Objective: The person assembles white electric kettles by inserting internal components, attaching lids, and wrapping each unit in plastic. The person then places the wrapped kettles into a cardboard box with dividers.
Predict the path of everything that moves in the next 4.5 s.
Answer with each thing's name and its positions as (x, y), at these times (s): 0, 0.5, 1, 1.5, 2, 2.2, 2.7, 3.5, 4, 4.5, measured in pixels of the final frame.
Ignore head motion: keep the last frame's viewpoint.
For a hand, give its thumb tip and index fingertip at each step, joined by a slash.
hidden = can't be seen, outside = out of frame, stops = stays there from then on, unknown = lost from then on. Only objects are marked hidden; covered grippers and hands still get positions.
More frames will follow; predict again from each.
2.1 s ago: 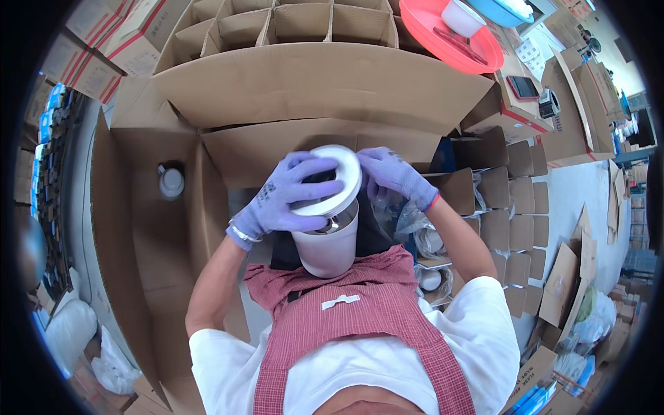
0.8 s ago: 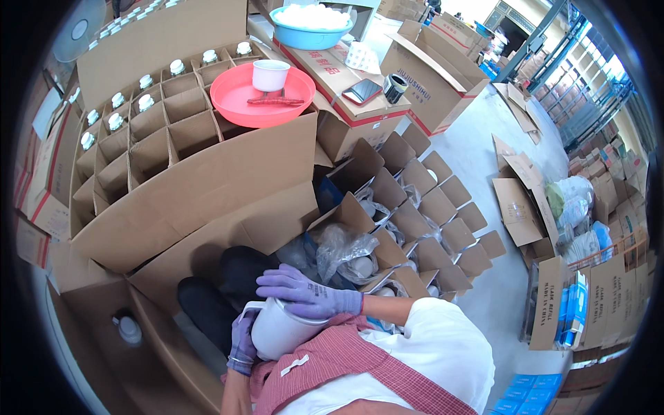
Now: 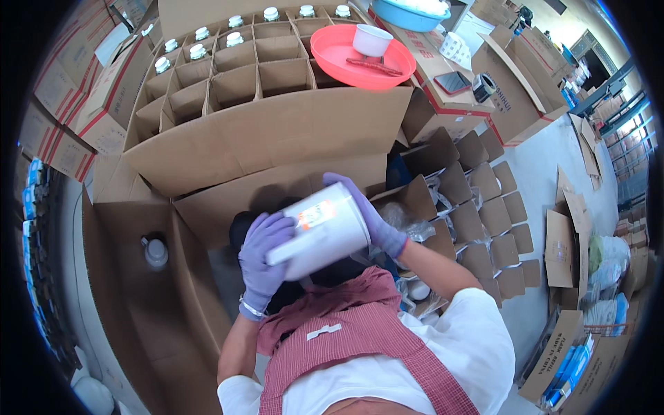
white kettle body with handle: (316, 232) (312, 232) (315, 222) (239, 193) (231, 184) (245, 189) (230, 189) (252, 252) (246, 254) (247, 263)
white round base with black plug: (356, 213) (347, 203) (351, 194) (208, 149) hidden hidden hidden (266, 221) (266, 234) (271, 251)
white cup-shaped lid: (371, 40) (371, 40) (371, 40) (372, 38) (316, 219) (302, 207) (293, 207) (236, 295) hidden hidden
red two-pronged wrench: (373, 66) (373, 66) (373, 66) (373, 66) (373, 66) (373, 66) (373, 66) (367, 65) (291, 209) (284, 223)
left hand: (284, 243)/(290, 230) (281, 225)/(289, 215) (274, 227)/(283, 211) (229, 238)/(235, 215) (233, 228)/(253, 204) (252, 227)/(275, 206) (242, 227)/(255, 207) (216, 246)/(223, 241) (231, 225)/(242, 231) (243, 226)/(246, 238)
right hand: (338, 191)/(322, 187) (345, 197)/(335, 180) (336, 191)/(322, 170) (364, 44)/(373, 31) (312, 237)/(301, 205) (298, 205)/(303, 173) (306, 217)/(309, 186) (369, 68)/(369, 64) (290, 212)/(279, 217) (291, 225)/(276, 228)

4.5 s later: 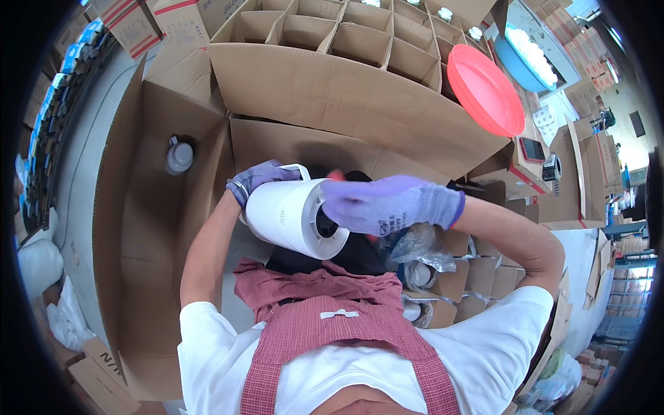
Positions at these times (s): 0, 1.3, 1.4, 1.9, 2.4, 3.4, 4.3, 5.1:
white kettle body with handle: (287, 216) (305, 209) (319, 210) (349, 232) (349, 232) (329, 241) stops
white round base with black plug: (326, 219) (354, 201) (366, 197) (374, 197) (374, 197) (334, 206) stops
red two-pronged wrench: (348, 197) (367, 188) (373, 183) (491, 103) stops
clear plastic bag: (401, 225) (401, 225) (401, 225) (401, 225) (401, 225) (384, 225) (367, 154) (340, 196)
left hand: (298, 177)/(292, 190) (267, 175)/(274, 171) (270, 183)/(280, 181) (265, 234)/(277, 224) (350, 153)/(358, 152) (355, 187)/(359, 181) (327, 134)/(336, 139) (264, 229)/(272, 239)
right hand: (359, 203)/(343, 199) (355, 187)/(354, 196) (361, 181)/(359, 193) (500, 90)/(505, 87) (372, 239)/(380, 230) (383, 218)/(375, 227) (424, 146)/(425, 127) (362, 247)/(368, 242)

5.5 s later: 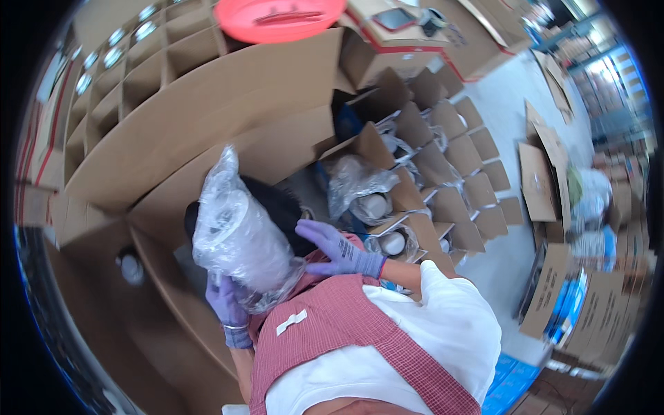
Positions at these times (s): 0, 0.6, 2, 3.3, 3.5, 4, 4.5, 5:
white kettle body with handle: (247, 244) (398, 115) (393, 97) (353, 110) (353, 110) hidden hidden hidden
white kettle body with handle: (131, 267) (131, 267) (131, 267) (131, 267) (131, 267) (131, 267) (145, 289) (128, 281)
white cup-shaped lid: hidden hidden (428, 96) (355, 108) stops
white cup-shaped lid: (130, 265) (130, 265) (130, 265) (130, 265) (130, 265) (130, 265) (152, 290) (164, 272)
clear plastic bag: (239, 230) (403, 133) (406, 91) (352, 108) (352, 108) hidden hidden hidden
clear plastic bag: (358, 181) (358, 181) (358, 181) (363, 169) (352, 134) (326, 126) (343, 132) (343, 132)
left hand: (223, 271)/(218, 256) (377, 235)/(385, 219) (355, 109)/(354, 107) (232, 202)/(239, 188) (170, 240)/(173, 223) (137, 278)/(135, 290) (140, 295)/(142, 299) (164, 305)/(160, 292)
right hand: (311, 269)/(299, 228) (430, 157)/(420, 145) (431, 123)/(426, 96) (378, 157)/(379, 157) (367, 121)/(365, 124) (298, 157)/(277, 140) (257, 206)/(242, 196) (172, 286)/(162, 236)

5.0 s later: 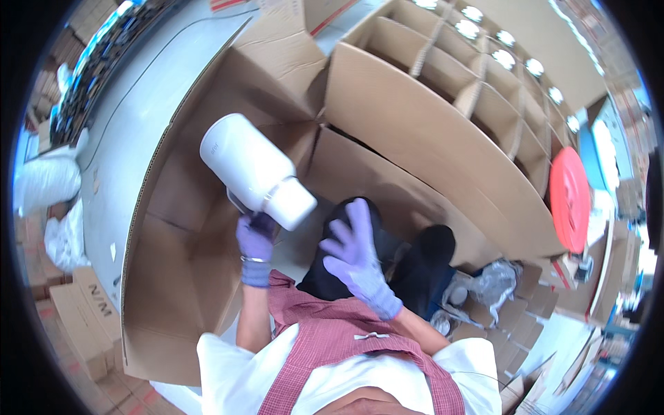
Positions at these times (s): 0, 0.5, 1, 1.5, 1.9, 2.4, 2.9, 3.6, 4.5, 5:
white kettle body with handle: (247, 162) (401, 187) (399, 249) (414, 317) (419, 300) (411, 304) (409, 309) (420, 307) (404, 296) (419, 285)
white round base with black plug: hidden hidden hidden (421, 274) (430, 259) (421, 269) (423, 261) (473, 202) (533, 146) (533, 149)
white cup-shaped lid: (290, 203) (433, 272) (582, 218) stops
left hand: (248, 213)/(256, 200) (394, 236)/(410, 224) (377, 293)/(388, 286) (410, 237)/(420, 219) (404, 222)/(419, 213) (396, 254)/(408, 244) (405, 282)/(428, 247) (444, 255)/(442, 206) (439, 270)/(450, 247) (456, 254)/(471, 225)
right hand: (326, 257)/(355, 206) (421, 294)/(430, 306) (573, 224)/(595, 217) (406, 294)/(413, 291) (405, 278)/(418, 274) (432, 289)/(434, 280) (427, 279)/(438, 252) (478, 232)/(514, 177) (523, 116)/(536, 111) (490, 51)/(498, 44)

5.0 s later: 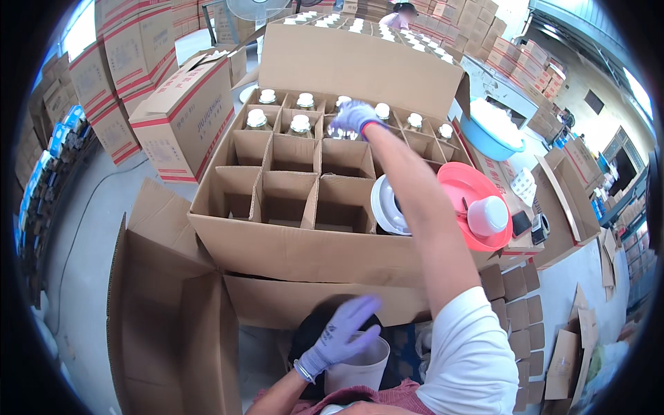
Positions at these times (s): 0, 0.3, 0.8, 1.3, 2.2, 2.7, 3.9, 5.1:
white kettle body with handle: (356, 369) (356, 369) (357, 384) (319, 386) (339, 374) (350, 380) (369, 395) (355, 395)
white round base with black plug: (394, 204) (394, 204) (394, 204) (394, 204) (394, 204) (394, 204) (363, 324) (364, 379)
silver glass liner: (343, 128) (352, 90) (324, 326) (344, 383) (363, 354) (356, 364) (370, 384) hidden
left hand: (375, 331)/(376, 301) (294, 230)/(290, 195) (321, 328)/(304, 288) (297, 377)/(299, 357) (354, 372)/(342, 336) (369, 372)/(347, 362) (320, 318)/(353, 304) (359, 400)/(371, 374)
right hand: (335, 127)/(342, 113) (372, 79)/(386, 44) (381, 363)/(387, 335) outside/(362, 372) (365, 394)/(382, 337) (408, 265)/(409, 244) (372, 342)/(373, 317) (354, 361)/(346, 352)

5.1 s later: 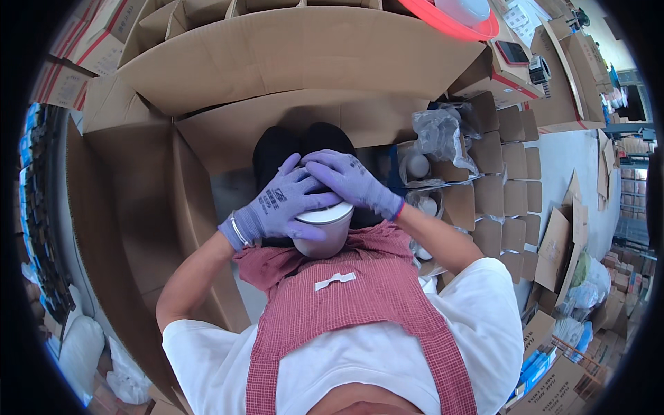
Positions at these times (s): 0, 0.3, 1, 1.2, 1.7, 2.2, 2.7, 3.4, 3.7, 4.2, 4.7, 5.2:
white kettle body with handle: (323, 226) (335, 224) (347, 200) (354, 183) (357, 189) (291, 107) (288, 103) (255, 170) (278, 188) (263, 194) (283, 252) (291, 168)
white round base with black plug: (323, 197) (363, 210) (396, 187) (403, 183) (397, 171) hidden hidden (259, 121) (304, 162) (300, 179) (317, 244) (349, 155)
white cup-shaped lid: (463, 8) (463, 8) (463, 8) (463, 8) (463, 8) (469, 6) (347, 157) (256, 230) hidden hidden hidden (198, 195)
red two-pronged wrench: outside outside outside outside outside outside outside outside outside (307, 157) (293, 250) (365, 151)
left hand: (324, 232)/(337, 195) (298, 181)/(296, 164) (307, 175)/(319, 162) (332, 190)/(346, 175) (311, 163)/(322, 155) (263, 154)/(268, 125) (270, 158)/(285, 129) (216, 170)/(231, 158) (238, 166)/(251, 168) (264, 156)/(273, 164) (283, 212)/(289, 213) (243, 163)/(248, 150)
right hand: (316, 179)/(307, 169) (362, 204)/(353, 174) (403, 170)/(389, 140) (401, 152)/(382, 141) (396, 172)/(383, 131) (460, 3)/outside (351, 185)/(370, 138) (434, 18)/(434, 1) outside (331, 173)/(310, 181) (334, 242)/(314, 254) (348, 127)/(346, 142)

